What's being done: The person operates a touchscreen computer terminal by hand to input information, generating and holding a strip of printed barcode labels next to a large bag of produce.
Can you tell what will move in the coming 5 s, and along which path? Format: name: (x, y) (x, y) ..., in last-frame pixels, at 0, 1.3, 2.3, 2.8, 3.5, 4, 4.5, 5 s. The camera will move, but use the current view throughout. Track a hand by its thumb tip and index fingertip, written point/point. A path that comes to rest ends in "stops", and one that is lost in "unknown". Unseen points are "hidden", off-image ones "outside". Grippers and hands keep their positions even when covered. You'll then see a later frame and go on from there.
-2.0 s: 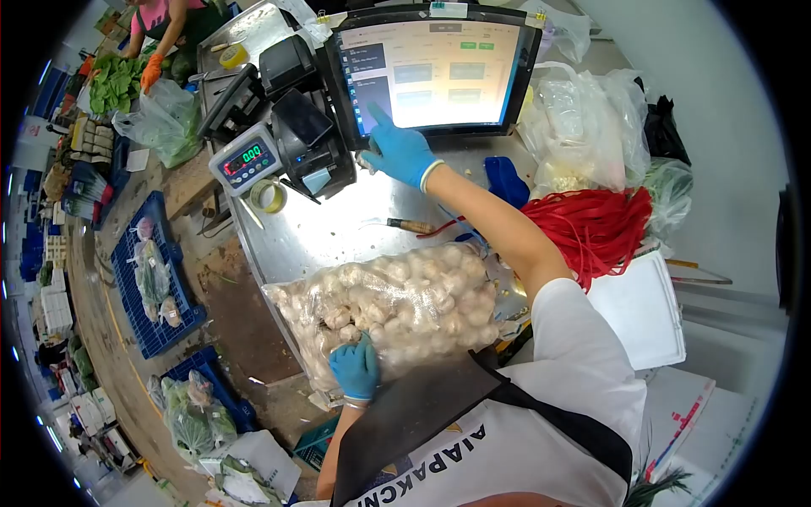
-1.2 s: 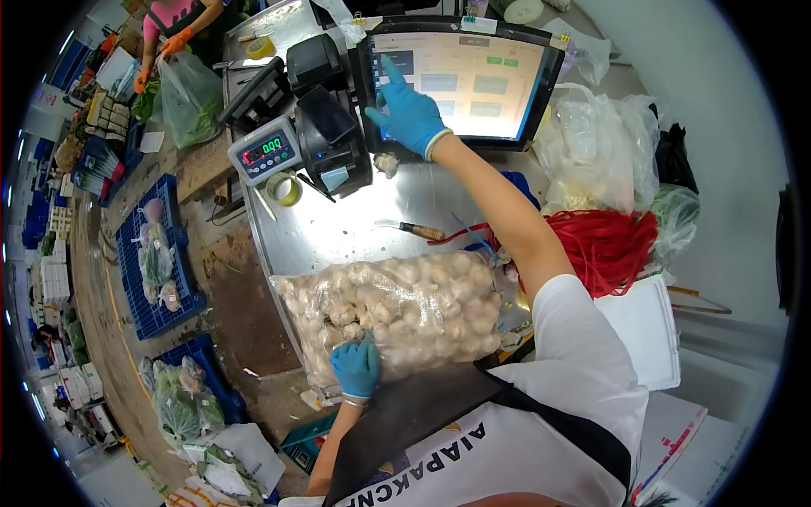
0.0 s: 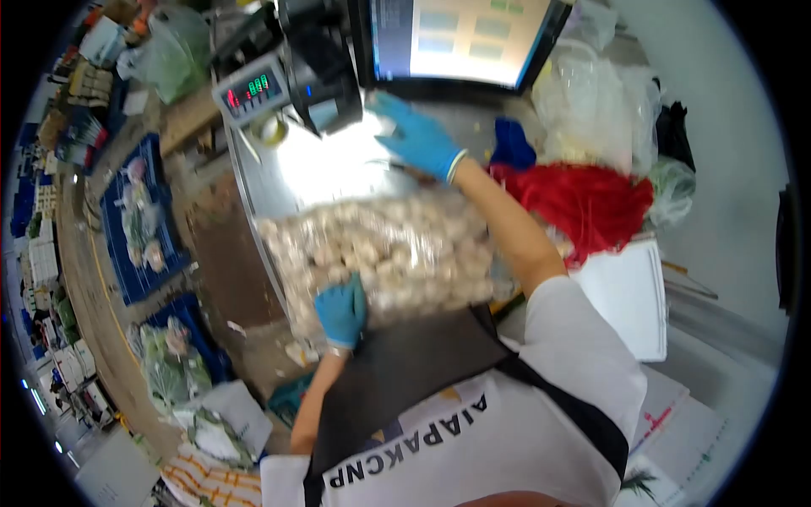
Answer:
left hand: (358, 291)/(355, 276) (326, 276)/(298, 253) (300, 211)/(293, 209) (304, 215)/(298, 218) (301, 215)/(299, 219) (301, 211)/(296, 208) stops
right hand: (377, 138)/(373, 109) (424, 223)/(422, 209) (438, 55)/(433, 36) (388, 82)/(385, 60) (383, 107)/(380, 86) (380, 52)/(395, 43) (355, 32)/(374, 23) (370, 81)/(382, 65)

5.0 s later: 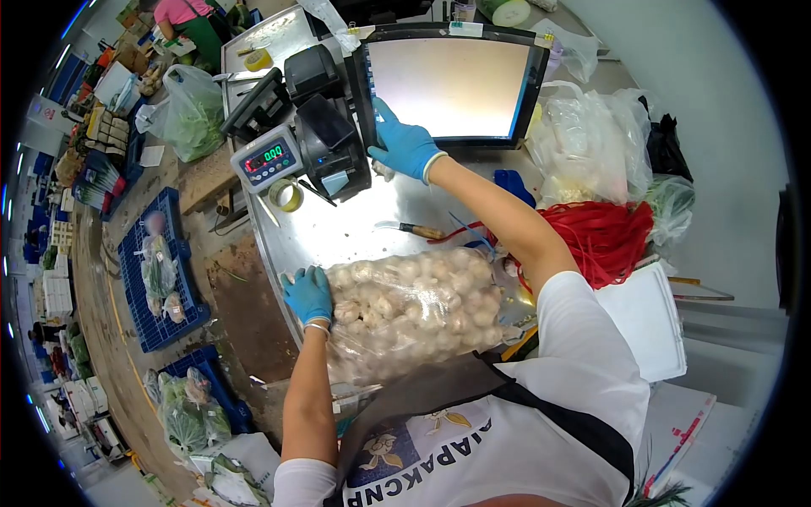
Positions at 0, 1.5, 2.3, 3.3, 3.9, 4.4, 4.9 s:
right hand: (374, 152)/(383, 135) (397, 153)/(408, 143) (390, 147)/(401, 136) (415, 133)/(429, 127) (490, 91)/(503, 93) (457, 124)/(458, 93) (422, 166)/(423, 156)

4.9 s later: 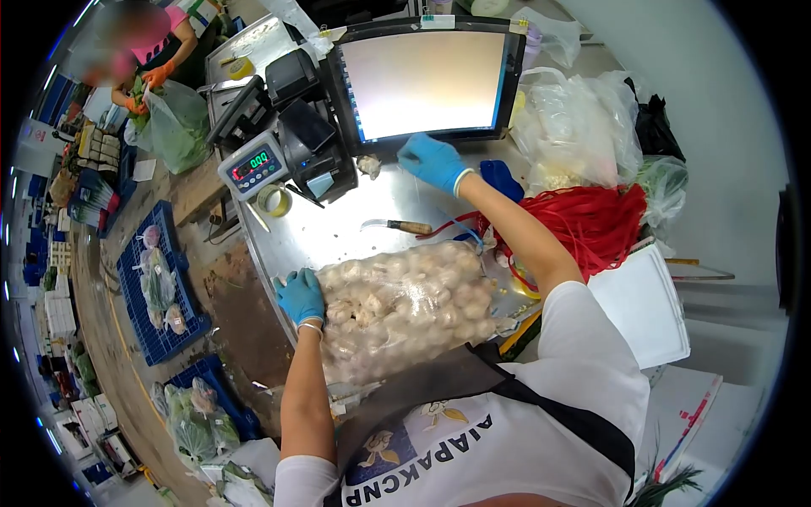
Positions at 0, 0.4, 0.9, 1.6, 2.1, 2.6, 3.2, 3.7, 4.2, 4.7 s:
right hand: (403, 162)/(403, 152) (394, 248)/(404, 246) (396, 247)/(404, 245) (397, 245)/(403, 245) (397, 245)/(403, 245) (381, 224)/(384, 221) (359, 158)/(374, 144) (364, 157)/(378, 142) (362, 128)/(381, 115) (365, 160)/(380, 147)

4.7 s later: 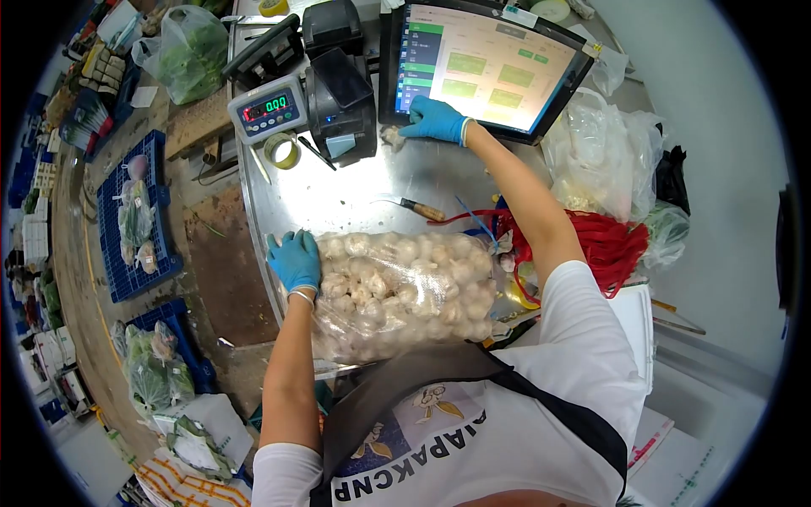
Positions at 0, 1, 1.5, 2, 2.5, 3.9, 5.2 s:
right hand: (401, 131)/(419, 122) (424, 128)/(443, 121) (464, 107)/(484, 106) (462, 87)/(481, 90) (447, 132)/(466, 131) (475, 121)/(492, 127) (461, 114)/(478, 115)

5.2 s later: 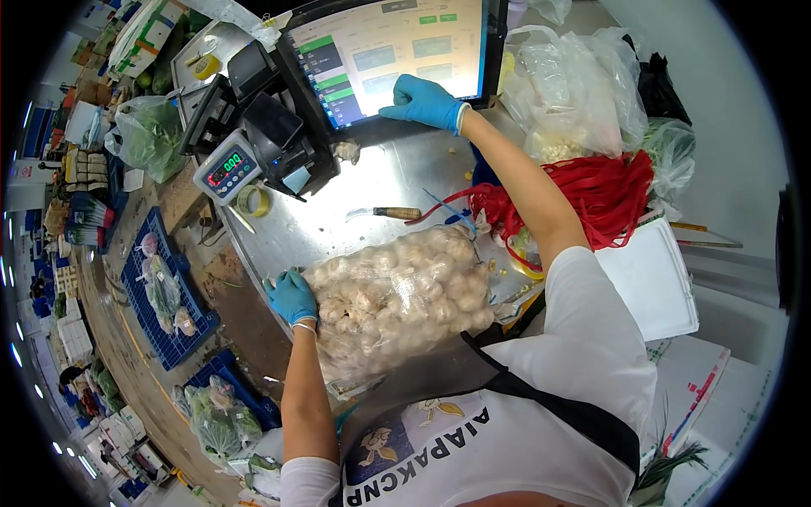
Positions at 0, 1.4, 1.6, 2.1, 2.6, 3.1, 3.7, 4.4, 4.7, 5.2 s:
right hand: (381, 113)/(404, 105) (380, 139)/(403, 129) (378, 128)/(399, 120) (398, 90)/(422, 88) (386, 121)/(408, 113) (401, 121)/(423, 115) (391, 118)/(411, 112) (376, 116)/(399, 106) (376, 113)/(398, 105) (372, 83)/(397, 81)

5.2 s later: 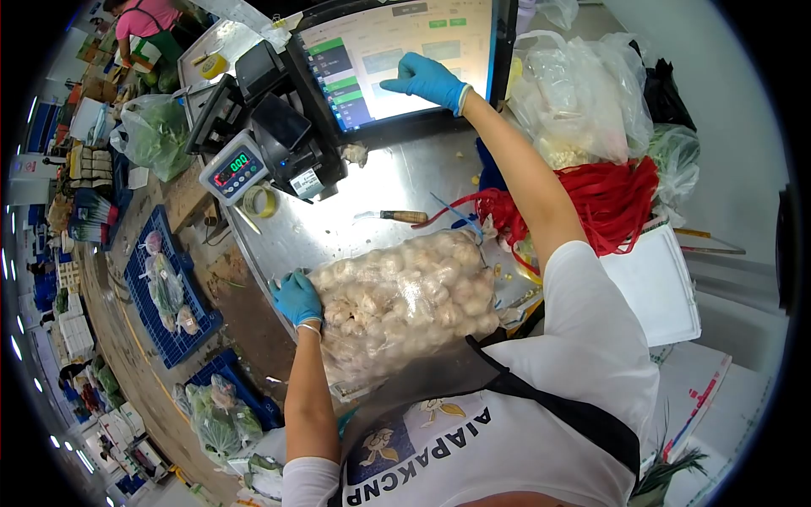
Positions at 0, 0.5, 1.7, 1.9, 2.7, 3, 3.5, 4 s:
right hand: (382, 86)/(406, 84) (382, 129)/(403, 119) (412, 117)/(433, 115) (409, 124)/(431, 122) (392, 122)/(414, 114) (389, 121)/(411, 114) (387, 114)/(409, 106) (394, 121)/(415, 112)

